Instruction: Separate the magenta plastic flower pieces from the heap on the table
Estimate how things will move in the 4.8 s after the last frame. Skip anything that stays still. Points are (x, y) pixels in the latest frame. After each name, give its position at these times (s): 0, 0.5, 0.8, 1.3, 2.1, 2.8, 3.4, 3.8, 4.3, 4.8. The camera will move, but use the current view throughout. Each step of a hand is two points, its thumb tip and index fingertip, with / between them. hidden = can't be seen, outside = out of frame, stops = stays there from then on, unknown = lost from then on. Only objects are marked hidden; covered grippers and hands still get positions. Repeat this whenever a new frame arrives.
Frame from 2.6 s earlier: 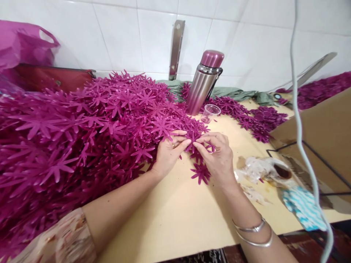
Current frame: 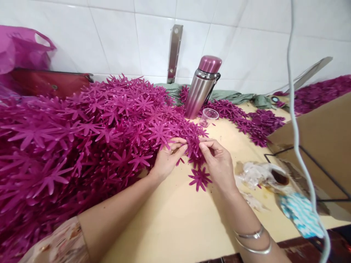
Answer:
magenta plastic flower piece: (194, 145) (193, 146) (192, 147) (194, 150) (192, 153) (207, 139) hidden hidden hidden hidden
magenta plastic flower piece: hidden hidden hidden hidden hidden hidden (191, 149) (200, 142) (191, 145) (203, 144)
left hand: (189, 145)/(185, 144) (192, 148)/(191, 150) (188, 148)/(188, 152) (192, 154)/(191, 150) (196, 161)/(193, 154) (190, 149)/(188, 149) (189, 150)/(189, 152) (188, 150)/(188, 145) (190, 149)/(188, 149) (182, 143)/(181, 144)
right hand: (200, 143)/(199, 146) (195, 147)/(196, 148) (195, 148)/(200, 138) (196, 145)/(196, 142) (195, 143)/(197, 150) (215, 136)/(212, 141) (197, 145)/(198, 140) (200, 141)/(202, 143) (193, 144)/(196, 153) (204, 140)/(202, 146)

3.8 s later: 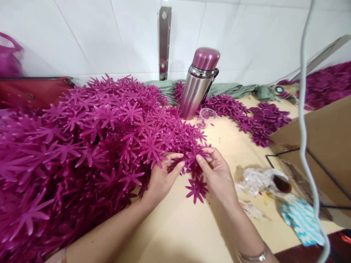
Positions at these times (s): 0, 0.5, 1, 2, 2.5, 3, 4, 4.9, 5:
magenta plastic flower piece: (196, 154) (187, 157) (200, 155) (184, 163) (184, 162) (185, 161) (186, 162) (187, 160) (191, 158)
left hand: (184, 162)/(184, 156) (185, 162)/(184, 160) (176, 155)/(176, 155) (181, 160)/(179, 162) (182, 160)/(182, 161) (183, 161)/(183, 161) (181, 160)/(184, 163) (184, 164)/(184, 157) (182, 162)/(183, 155)
right hand: (196, 154)/(199, 154) (188, 157)/(193, 166) (201, 152)/(199, 156) (186, 161)/(185, 163) (189, 161)/(188, 163) (188, 161)/(188, 157) (189, 158)/(197, 163) (189, 160)/(191, 162) (193, 157)/(194, 161)

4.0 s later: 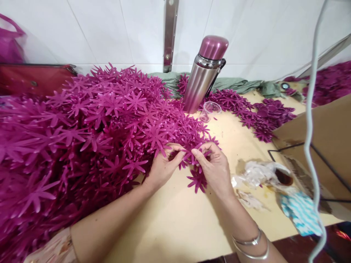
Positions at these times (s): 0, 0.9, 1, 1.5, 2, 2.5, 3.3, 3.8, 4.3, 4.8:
magenta plastic flower piece: (189, 152) (190, 150) (194, 148) (220, 155) hidden hidden hidden hidden hidden hidden
magenta plastic flower piece: hidden hidden hidden hidden (196, 145) (194, 148) (208, 148) (207, 148) (213, 147) (210, 147)
left hand: (184, 150)/(187, 153) (186, 154)/(187, 147) (185, 152)/(186, 146) (183, 150)/(185, 147) (190, 156)/(180, 135) (188, 155)/(179, 134) (186, 150)/(184, 153) (185, 151)/(182, 145) (185, 152)/(182, 136) (191, 158)/(181, 134)
right hand: (192, 148)/(199, 154) (192, 150)/(194, 152) (196, 147)/(197, 151) (231, 138)/(215, 138) (197, 147)/(201, 132) (195, 148)/(196, 143) (200, 147)/(206, 143) (200, 145)/(203, 147) (206, 144)/(209, 140) (197, 147)/(195, 149)

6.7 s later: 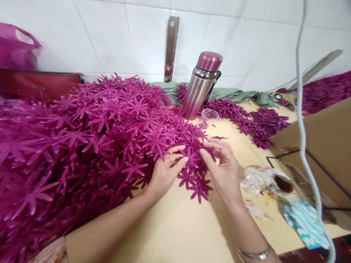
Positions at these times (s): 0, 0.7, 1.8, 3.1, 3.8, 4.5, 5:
magenta plastic flower piece: hidden hidden hidden (179, 144) (186, 155) (191, 157) (188, 155)
left hand: (188, 157)/(186, 148) (190, 157)/(190, 158) (190, 157)/(187, 158) (176, 150)/(176, 143) (184, 163)/(181, 144) (187, 163)/(181, 147) (187, 160)/(186, 157)
right hand: (200, 150)/(202, 146) (193, 154)/(190, 156) (193, 154)/(194, 161) (202, 150)/(206, 147) (207, 146)/(208, 153) (217, 147)/(217, 138) (190, 156)/(193, 151)

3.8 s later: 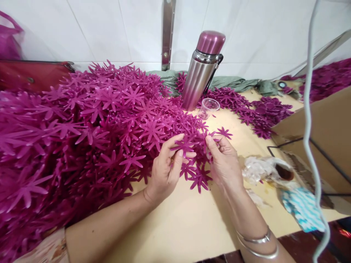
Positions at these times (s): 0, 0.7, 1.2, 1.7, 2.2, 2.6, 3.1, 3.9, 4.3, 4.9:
magenta plastic flower piece: (185, 145) (190, 147) (187, 146) (190, 147) (191, 148) (187, 147) (190, 145) (188, 147) (192, 147) (192, 148)
left hand: (183, 153)/(180, 134) (186, 153)/(180, 137) (187, 151)/(185, 147) (189, 153)/(187, 148) (188, 152)/(186, 152) (185, 150)/(184, 150) (189, 153)/(186, 145) (186, 150)/(186, 149) (190, 153)/(189, 150) (190, 153)/(187, 154)
right hand: (207, 136)/(208, 143) (217, 136)/(218, 127) (189, 147)/(193, 141) (193, 144)/(193, 149) (197, 142)/(196, 148) (218, 136)/(219, 135) (190, 146)/(195, 154) (194, 144)/(196, 137) (191, 145)/(194, 152) (195, 143)/(202, 160)

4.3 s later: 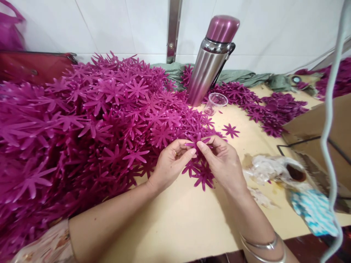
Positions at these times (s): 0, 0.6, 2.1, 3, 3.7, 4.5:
magenta plastic flower piece: (197, 143) (198, 145) (195, 144) (210, 136) (195, 144) (211, 139)
left hand: (196, 150)/(194, 146) (196, 149)/(192, 151) (195, 147)/(193, 146) (185, 140)/(181, 135) (193, 147)/(192, 147) (190, 148)/(191, 148)
right hand: (197, 142)/(200, 148) (202, 139)/(208, 157) (197, 140)/(202, 156) (215, 133)/(211, 142) (195, 142)/(204, 156) (218, 131)/(226, 153)

